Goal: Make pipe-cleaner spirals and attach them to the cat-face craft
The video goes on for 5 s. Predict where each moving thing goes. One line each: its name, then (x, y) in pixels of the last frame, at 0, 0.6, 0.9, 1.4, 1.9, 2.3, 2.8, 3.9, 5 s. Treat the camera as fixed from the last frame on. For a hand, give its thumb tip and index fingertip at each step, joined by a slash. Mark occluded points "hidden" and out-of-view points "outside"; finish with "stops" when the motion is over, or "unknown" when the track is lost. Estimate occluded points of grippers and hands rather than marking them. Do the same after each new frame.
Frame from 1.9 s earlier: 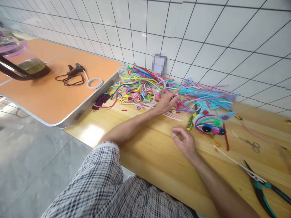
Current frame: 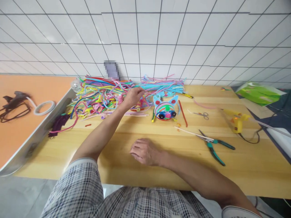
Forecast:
purple pipe cleaner: hidden hidden hidden hidden hidden hidden hidden (171, 83) (206, 78)
left hand: (143, 93)/(144, 95) (155, 92)/(158, 87) (156, 94)/(158, 87) (157, 94)/(158, 87) (157, 93)/(158, 87) (158, 95)/(158, 87) (157, 94)/(158, 91) (158, 93)/(159, 88) (158, 93)/(158, 87)
right hand: (129, 155)/(132, 155) (131, 155)/(131, 155) (130, 156)/(131, 155) (159, 127)/(155, 128) (189, 93)/(187, 94) (184, 92)/(181, 91) (182, 85)/(180, 83) (184, 82)/(182, 84) (238, 75)/(236, 75)

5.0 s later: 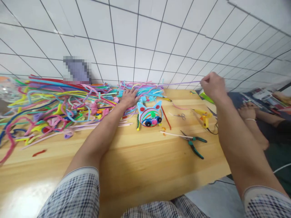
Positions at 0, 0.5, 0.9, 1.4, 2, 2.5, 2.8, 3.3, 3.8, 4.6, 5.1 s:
purple pipe cleaner: (181, 84) (228, 111) (192, 136) (162, 158) (157, 146) (148, 141) (149, 142) (155, 148) (159, 161) (176, 153) (184, 168)
left hand: (139, 97)/(138, 91) (134, 82)/(135, 83) (134, 70)/(131, 81) (159, 135)/(149, 137) (160, 157)/(149, 160) (152, 145)/(146, 150) (151, 144)/(146, 146) (157, 157)/(146, 160) (162, 177)/(150, 176) (152, 165)/(149, 166) (146, 155)/(146, 157)
right hand: (203, 83)/(202, 83) outside/(290, 108) (240, 145)/(241, 140) (201, 154)/(199, 151) (181, 157)/(177, 155) (167, 163)/(167, 161) (168, 163)/(167, 162) (178, 152)/(177, 146) (170, 153)/(168, 156) (159, 155)/(156, 157) (156, 153)/(154, 156)

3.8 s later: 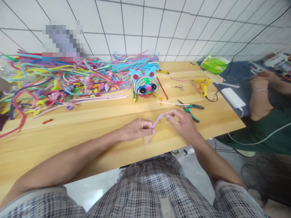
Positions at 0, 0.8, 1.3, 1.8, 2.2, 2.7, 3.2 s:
purple pipe cleaner: (156, 123) (172, 116) (180, 130) (167, 130) (166, 133) (165, 134) (165, 137)
left hand: (158, 134)/(148, 135) (150, 126)/(147, 129) (144, 122)/(145, 124) (135, 119)/(136, 122) (139, 120)/(137, 127) (140, 121)/(139, 126) (138, 119)/(139, 123)
right hand: (166, 116)/(164, 119) (156, 120)/(154, 122) (153, 120)/(152, 122) (143, 118)/(143, 118) (146, 120)/(147, 122) (145, 121)/(146, 125) (145, 119)/(145, 120)

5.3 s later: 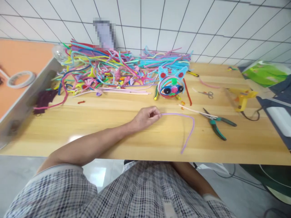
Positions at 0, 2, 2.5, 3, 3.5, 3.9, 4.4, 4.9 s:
purple pipe cleaner: (192, 118) (188, 123) (189, 121) (188, 117) (186, 136) (180, 133) (179, 125) (189, 125)
left hand: (161, 115)/(157, 118) (161, 119)/(160, 121) (160, 122)/(159, 125) (157, 113)/(157, 115) (159, 113)/(158, 115) (154, 107)/(157, 108) (160, 92)/(157, 96) (158, 112)/(153, 114)

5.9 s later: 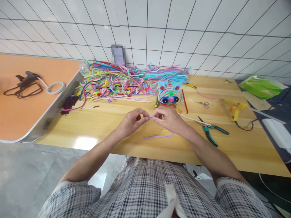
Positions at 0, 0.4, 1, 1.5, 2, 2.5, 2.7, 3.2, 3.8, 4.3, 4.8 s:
purple pipe cleaner: (171, 135) (160, 136) (168, 135) (164, 138) (155, 135) (150, 133) (150, 135) (158, 140) (154, 141) (157, 145) (157, 143)
left hand: (149, 118)/(147, 119) (151, 111)/(147, 115) (151, 116)/(146, 119) (149, 116)/(146, 117) (156, 110)/(152, 114) (153, 116)/(151, 123) (153, 116)/(152, 122) (152, 116)/(152, 117) (154, 116)/(150, 120) (150, 122)/(148, 123) (151, 120)/(149, 122)
right hand: (153, 118)/(154, 120) (151, 114)/(152, 118) (149, 118)/(151, 120) (148, 119)/(151, 119) (151, 114)/(155, 117) (152, 122)/(154, 125) (152, 121)/(154, 124) (152, 118)/(154, 119) (152, 119)/(154, 120) (148, 124)/(151, 125) (151, 122)/(152, 124)

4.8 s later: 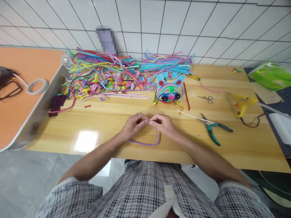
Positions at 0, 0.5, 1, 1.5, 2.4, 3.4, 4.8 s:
purple pipe cleaner: (156, 145) (157, 142) (156, 144) (154, 144) (154, 138) (149, 138) (152, 141)
left hand: (149, 120)/(147, 122) (150, 119)/(148, 121) (149, 119)/(147, 117) (155, 120)/(149, 119) (157, 113)/(153, 115) (156, 115)/(152, 115) (156, 116)/(151, 117)
right hand: (150, 122)/(150, 124) (148, 121)/(151, 125) (150, 122)/(152, 124) (150, 121)/(154, 122) (152, 116)/(156, 118) (151, 118)/(156, 120) (151, 119)/(156, 121)

